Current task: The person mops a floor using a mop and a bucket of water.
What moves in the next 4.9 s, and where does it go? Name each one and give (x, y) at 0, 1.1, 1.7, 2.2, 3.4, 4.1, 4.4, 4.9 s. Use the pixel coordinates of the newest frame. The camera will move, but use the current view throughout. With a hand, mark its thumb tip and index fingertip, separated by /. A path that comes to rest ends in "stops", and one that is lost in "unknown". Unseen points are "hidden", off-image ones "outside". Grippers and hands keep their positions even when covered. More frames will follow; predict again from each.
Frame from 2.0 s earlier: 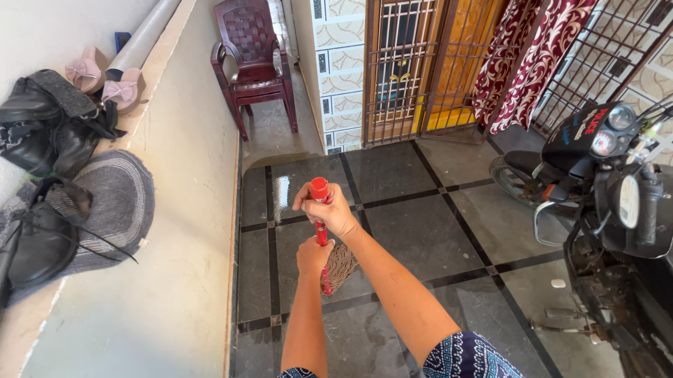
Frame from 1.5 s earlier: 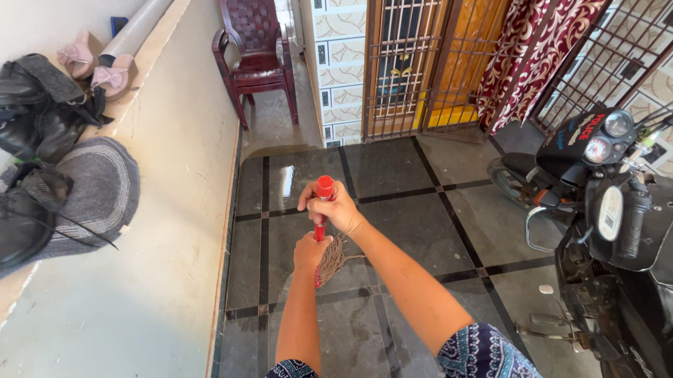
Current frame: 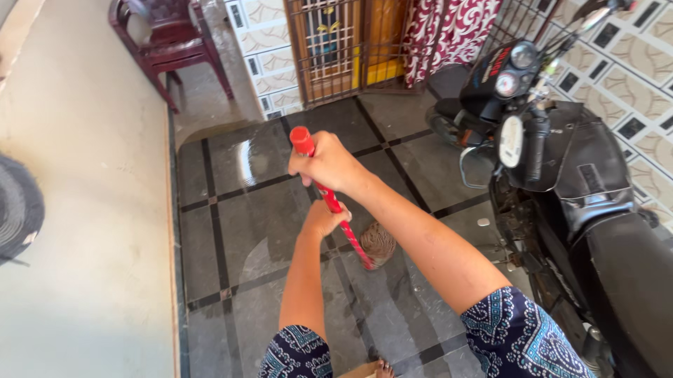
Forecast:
red-handled string mop: (336, 210) (189, 255) (263, 208) (268, 220) (122, 263) (155, 306) (166, 327) (174, 341)
left hand: (348, 215)/(347, 217) (209, 258)/(200, 257) (287, 213)/(282, 204) (297, 217)/(292, 202) (156, 265)/(150, 265) (181, 303)/(175, 299) (192, 321)/(185, 318) (200, 343)/(196, 341)
right hand: (293, 162)/(295, 171) (164, 233)/(164, 238) (228, 216)/(230, 214) (198, 204)/(224, 208) (45, 234)/(46, 237) (105, 285)/(94, 290) (117, 303)/(107, 310) (129, 284)/(120, 288)

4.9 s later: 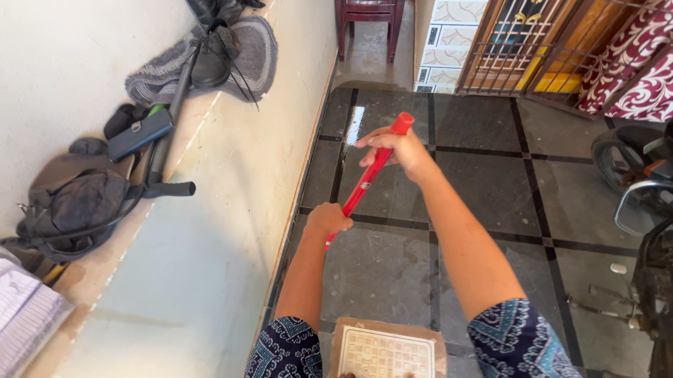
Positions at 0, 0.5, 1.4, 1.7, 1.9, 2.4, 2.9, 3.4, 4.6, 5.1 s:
red-handled string mop: (350, 206) (378, 162) (415, 194) (469, 203) (506, 212) (572, 242) (655, 264) outside outside outside
left hand: (346, 225)/(341, 225) (387, 178)/(373, 170) (419, 197)/(399, 204) (469, 209)/(446, 211) (502, 218)/(480, 219) (577, 240)/(577, 230) (646, 278)/(629, 273) (654, 281)/(633, 277) (662, 316)/(655, 314) outside/(670, 322)
right hand: (376, 140)/(362, 143) (423, 79)/(417, 83) (439, 162)/(433, 165) (504, 171)/(498, 174) (546, 180)/(539, 183) (598, 231)/(606, 205) outside outside outside outside

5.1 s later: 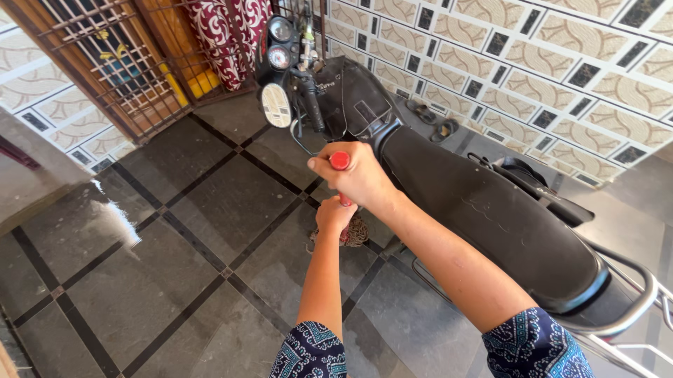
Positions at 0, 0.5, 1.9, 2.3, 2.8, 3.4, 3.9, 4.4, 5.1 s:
red-handled string mop: (346, 203) (351, 244) (201, 377) (279, 343) (370, 318) (273, 377) outside outside outside
left hand: (357, 204)/(349, 207) (362, 240)/(359, 233) (224, 341)/(215, 339) (297, 309)/(285, 308) (376, 282)/(370, 274) (292, 341)/(292, 337) outside outside outside
right hand: (311, 163)/(318, 170) (280, 195)/(309, 204) outside outside (312, 357)/(344, 343) outside outside outside outside

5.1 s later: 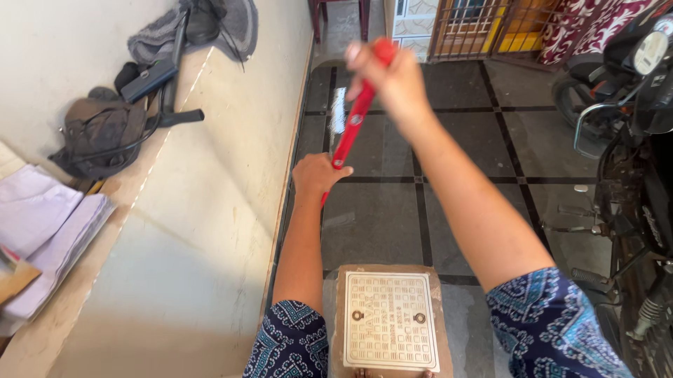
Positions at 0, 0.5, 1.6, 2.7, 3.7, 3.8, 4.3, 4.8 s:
red-handled string mop: (339, 161) (328, 177) (355, 206) (511, 278) outside outside outside outside
left hand: (351, 174)/(331, 171) (339, 176)/(327, 189) (366, 209)/(357, 221) (505, 275)/(494, 266) outside outside outside outside/(586, 366)
right hand: (352, 52)/(356, 70) (323, 144)/(329, 140) (367, 114)/(378, 134) (572, 317)/(569, 314) outside outside outside outside

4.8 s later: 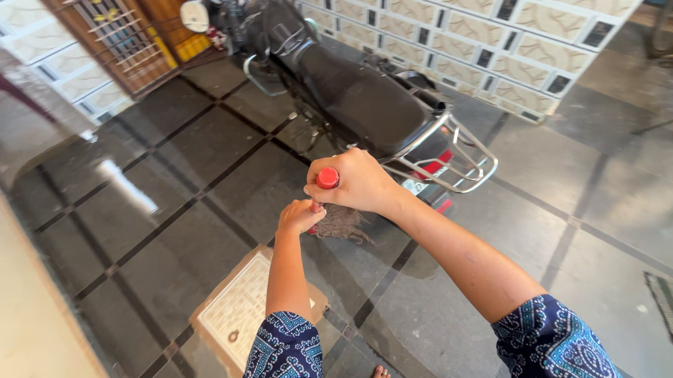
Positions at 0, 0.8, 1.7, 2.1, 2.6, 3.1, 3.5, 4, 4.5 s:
red-handled string mop: (319, 206) (315, 263) (400, 274) (406, 215) (383, 225) (404, 243) (399, 310) outside outside
left hand: (324, 212)/(318, 213) (326, 250)/(316, 249) (402, 256)/(383, 266) (395, 204)/(372, 207) (373, 207)/(350, 215) (401, 222)/(385, 234) (395, 275)/(390, 274) (334, 334)/(328, 353) outside
right hand: (312, 191)/(317, 188) (308, 239)/(323, 246) (386, 169)/(404, 177) (475, 66)/(474, 97) (413, 200)/(414, 217) (407, 199)/(416, 235) (331, 359)/(368, 326) outside outside

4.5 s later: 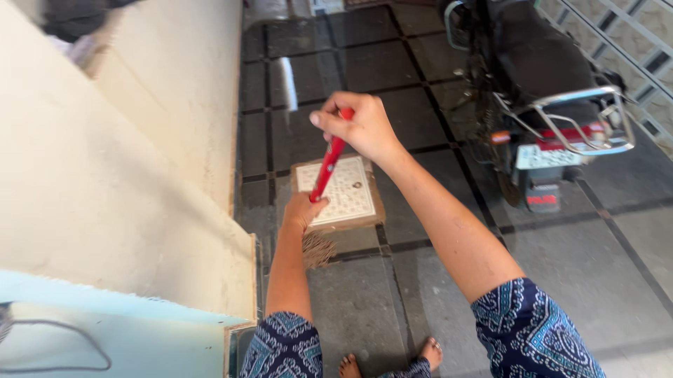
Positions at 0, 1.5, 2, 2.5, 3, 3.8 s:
red-handled string mop: (317, 193) (257, 178) (237, 135) (246, 112) (230, 126) (312, 100)
left hand: (328, 200)/(320, 204) (279, 175)/(274, 178) (252, 150)/(248, 148) (261, 127)/(251, 141) (240, 145)/(235, 154) (326, 117)/(319, 125)
right hand: (314, 116)/(323, 122) (225, 185)/(233, 182) (222, 124)/(211, 124) (206, 13)/(219, 30) (211, 81)/(219, 87) (282, 50)/(293, 56)

